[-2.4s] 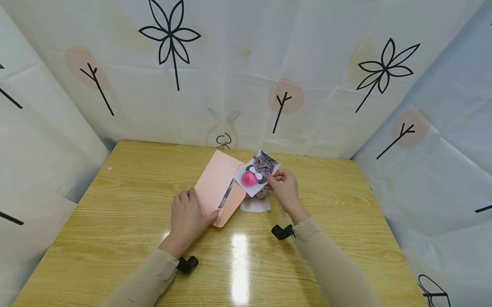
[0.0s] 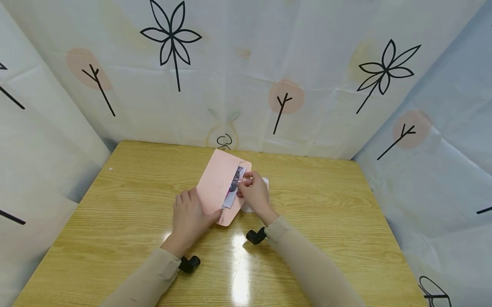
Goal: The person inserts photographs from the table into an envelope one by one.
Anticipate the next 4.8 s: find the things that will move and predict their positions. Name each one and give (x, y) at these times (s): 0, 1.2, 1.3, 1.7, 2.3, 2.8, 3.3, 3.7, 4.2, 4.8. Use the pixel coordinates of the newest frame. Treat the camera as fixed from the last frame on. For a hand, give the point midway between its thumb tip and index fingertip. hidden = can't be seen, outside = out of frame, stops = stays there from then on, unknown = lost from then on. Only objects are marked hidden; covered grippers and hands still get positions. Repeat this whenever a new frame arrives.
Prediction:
photo of white and pink kittens: (258, 196) (258, 196) (258, 196) (258, 196) (258, 196) (253, 193) (255, 195) (262, 197) (264, 182) (267, 165)
right hand: (239, 180) (252, 173) (255, 173) (263, 175) (263, 184) (261, 187) (266, 185) (277, 184) (283, 172) (286, 161)

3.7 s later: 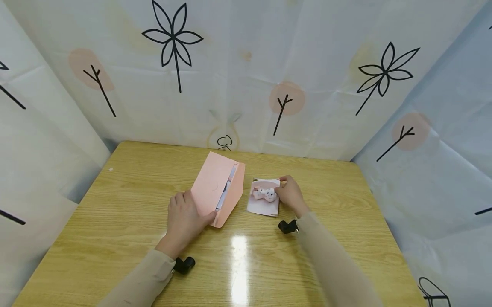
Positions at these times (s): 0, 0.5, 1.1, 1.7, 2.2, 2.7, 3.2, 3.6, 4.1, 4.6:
photo of white and pink kittens: (264, 197) (267, 182) (269, 166) (258, 171) (251, 175) (239, 185) (237, 188) (233, 188) (230, 189) (229, 189)
right hand: (277, 184) (283, 173) (287, 162) (273, 165) (265, 169) (250, 176) (246, 177) (246, 176) (238, 177) (235, 184)

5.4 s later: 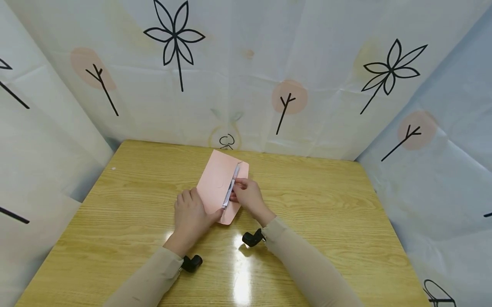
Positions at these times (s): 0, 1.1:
pink envelope: (221, 185) (214, 195)
right hand: (231, 183) (265, 181)

